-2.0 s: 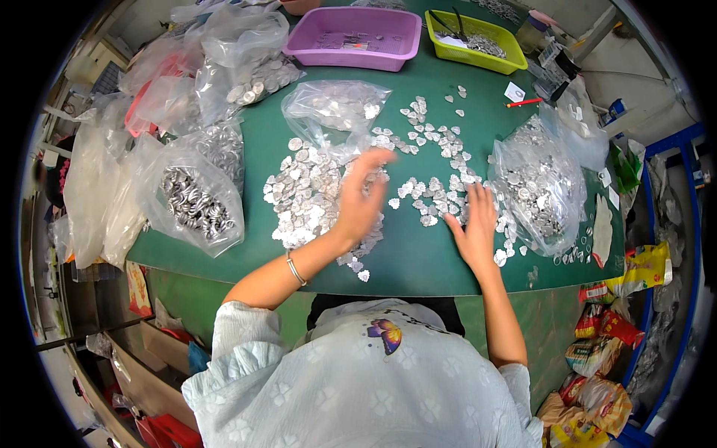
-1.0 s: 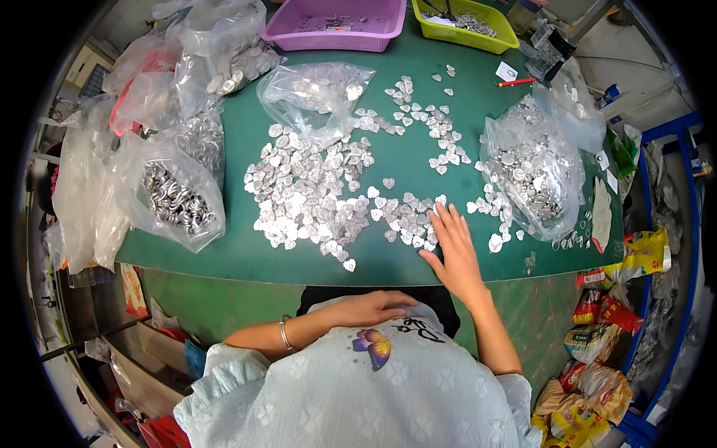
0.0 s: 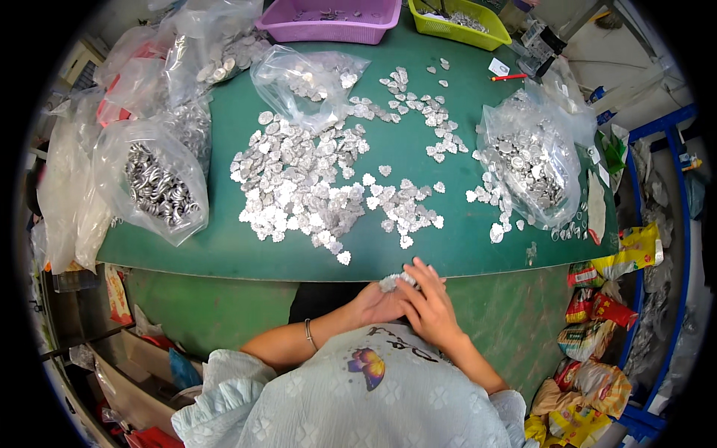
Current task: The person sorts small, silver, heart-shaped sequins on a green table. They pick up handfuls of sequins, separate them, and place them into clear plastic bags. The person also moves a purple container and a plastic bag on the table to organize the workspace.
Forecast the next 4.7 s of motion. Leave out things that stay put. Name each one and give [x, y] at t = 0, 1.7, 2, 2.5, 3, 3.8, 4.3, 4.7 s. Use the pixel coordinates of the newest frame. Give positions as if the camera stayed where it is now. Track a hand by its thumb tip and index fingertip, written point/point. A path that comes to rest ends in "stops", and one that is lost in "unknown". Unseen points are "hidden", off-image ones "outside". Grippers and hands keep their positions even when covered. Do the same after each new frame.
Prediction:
handful of silver heart sequins: [395, 282] [399, 299] [389, 302] [390, 298] [393, 297] [378, 297] [350, 314] [294, 81]
left hand: [400, 267]/[429, 273] [404, 274]/[420, 283] [399, 284]/[413, 284] [400, 283]/[410, 284] [385, 258]/[413, 263] [377, 269]/[394, 275] [357, 290]/[375, 295] [280, 73]/[293, 67]
right hand: [404, 301]/[400, 280] [425, 282]/[423, 277] [412, 239]/[416, 214] [404, 253]/[404, 227] [401, 283]/[405, 242] [378, 300]/[371, 269] [419, 278]/[414, 271] [454, 235]/[460, 215]

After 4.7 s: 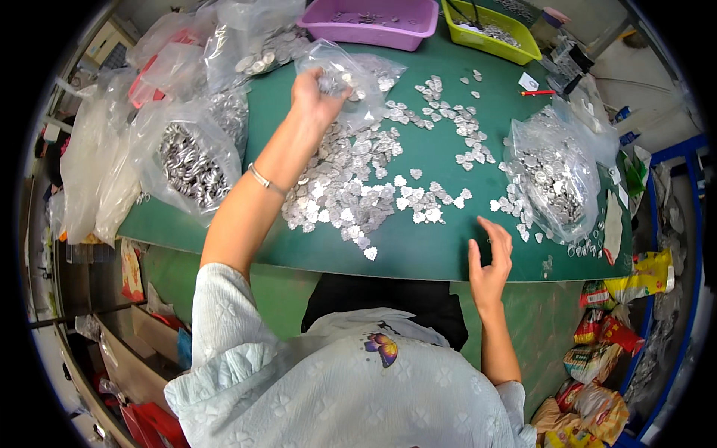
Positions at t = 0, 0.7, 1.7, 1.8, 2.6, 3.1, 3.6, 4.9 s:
round silver disc: [495, 242] [494, 245] [502, 250] [506, 253] [471, 245] outside hidden hidden
small pinch of silver sequins: hidden [439, 196] [467, 208] [526, 188] hidden hidden hidden hidden
left hand: [321, 72]/[334, 67] [433, 230]/[439, 214] [474, 199]/[476, 202] [514, 191]/[515, 182] [470, 243]/[470, 236] outside/[274, 1] [387, 132]/[397, 117] [405, 310]/[417, 312]
right hand: [475, 242]/[483, 223] [487, 250]/[498, 234] [512, 236]/[506, 228] [514, 238]/[506, 231] [464, 252]/[478, 215] [462, 244]/[460, 231] [458, 197]/[462, 172] [440, 251]/[442, 216]

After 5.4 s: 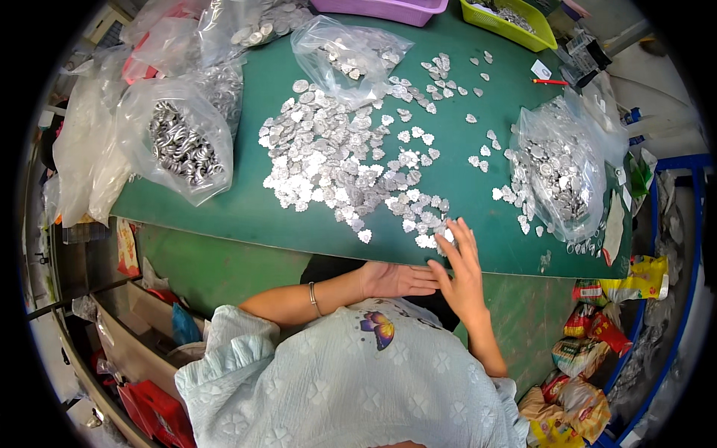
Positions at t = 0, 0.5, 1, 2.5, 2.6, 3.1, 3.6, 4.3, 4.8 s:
handful of silver heart sequins: [441, 237] [405, 274] [407, 278] [406, 270] [405, 272] [406, 276] [393, 270] [353, 279] hidden
small thin metal piece: hidden hidden [440, 239] [454, 21] hidden hidden hidden hidden hidden
left hand: [409, 237]/[442, 257] [407, 253]/[427, 263] [416, 261]/[432, 269] [419, 256]/[427, 264] [418, 256]/[427, 264] [413, 258]/[434, 266] [396, 242]/[419, 249] [360, 260]/[380, 265] [342, 30]/[347, 24]
right hand: [433, 262]/[438, 237] [431, 260]/[436, 246] [439, 245]/[442, 232] [462, 40]/[466, 31] [452, 21]/[456, 15] [411, 253]/[410, 213] [393, 302]/[386, 270] [433, 252]/[428, 244] [438, 237]/[436, 223]

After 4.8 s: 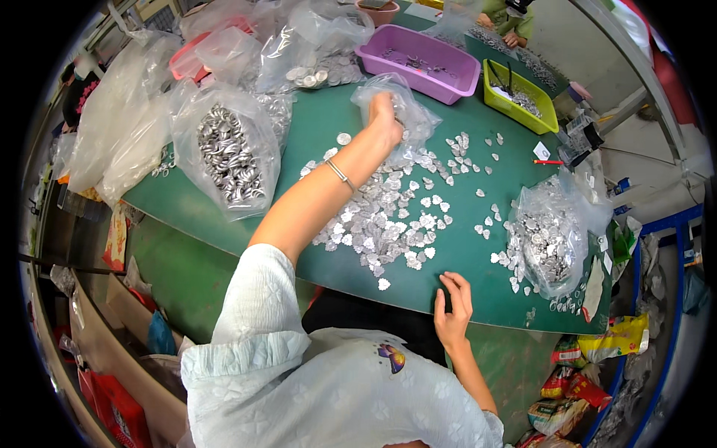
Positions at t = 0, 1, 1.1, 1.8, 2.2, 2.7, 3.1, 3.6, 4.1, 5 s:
small stack of round silver discs: hidden hidden hidden hidden [457, 211] [441, 229] [436, 235] [442, 230] [421, 232] [423, 225]
left hand: [396, 99]/[401, 94] [386, 234]/[407, 222] [386, 243]/[408, 228] [396, 230]/[406, 214] [401, 228]/[410, 207] [396, 227]/[413, 206] [395, 232]/[405, 223] [413, 207]/[414, 203] [426, 212]/[434, 218] [423, 224]/[424, 211]
right hand: [444, 291]/[444, 279] [427, 244]/[427, 214] [435, 255]/[433, 225] [445, 215]/[440, 202] [450, 217]/[451, 199] [433, 233]/[433, 217] [428, 237]/[427, 221] [439, 229]/[438, 216] [432, 220]/[435, 202] [456, 252]/[456, 244]

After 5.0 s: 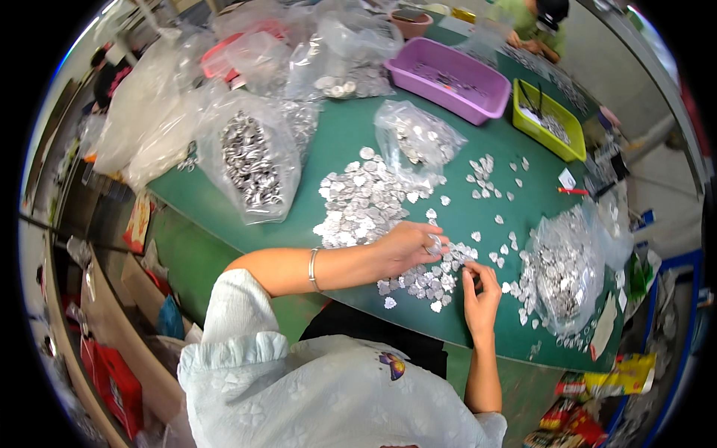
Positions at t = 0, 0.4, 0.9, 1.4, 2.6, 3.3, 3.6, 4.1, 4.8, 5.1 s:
small stack of round silver discs: [435, 244] [388, 64] hidden hidden hidden hidden hidden hidden hidden hidden
handful of silver heart sequins: hidden hidden hidden [445, 293] [401, 336] [382, 328] [385, 333] [380, 231] hidden hidden
left hand: [434, 244]/[438, 230] [381, 59]/[387, 51] [409, 119]/[420, 107] [398, 323]/[413, 315] [403, 308]/[417, 318] [391, 305]/[407, 316] [392, 314]/[407, 326] [377, 214]/[394, 211] [391, 279]/[398, 254] [387, 295]/[393, 261]
right hand: [466, 274]/[467, 267] [470, 273]/[468, 267] [455, 275]/[463, 257] [432, 306]/[443, 271] [395, 356]/[403, 333] [379, 331]/[379, 307] [402, 345]/[401, 335] [437, 312]/[438, 303] [419, 281]/[425, 249] [406, 286]/[404, 256]

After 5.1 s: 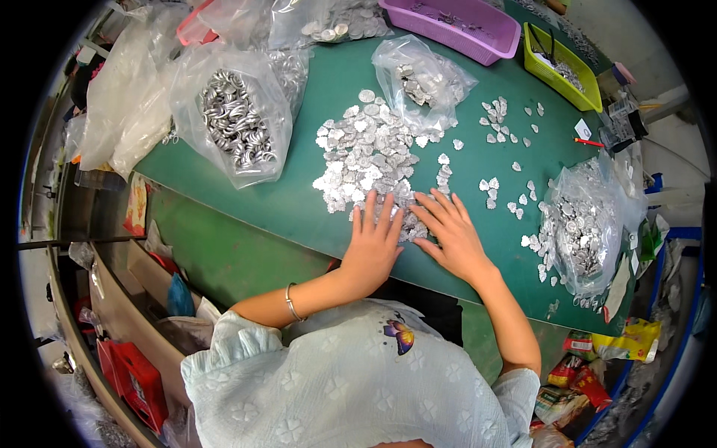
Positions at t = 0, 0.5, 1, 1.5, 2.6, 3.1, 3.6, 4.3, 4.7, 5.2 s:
handful of silver heart sequins: hidden hidden [472, 249] [434, 292] [413, 293] [408, 294] [383, 298] hidden hidden hidden
left hand: [397, 251]/[401, 213] [460, 265]/[483, 247] [424, 305]/[433, 313] [425, 266]/[450, 283] [412, 264]/[434, 277] [417, 270]/[438, 282] [394, 282]/[407, 292] [415, 67]/[418, 64] [453, 201]/[458, 173] [447, 235]/[463, 206]
right hand: [417, 241]/[413, 208] [482, 246]/[487, 222] [462, 269]/[473, 239] [423, 322]/[426, 296] [418, 313]/[420, 288] [413, 325]/[409, 301] [461, 287]/[461, 278] [472, 270]/[475, 258] [497, 147]/[510, 125] [474, 166]/[474, 145]

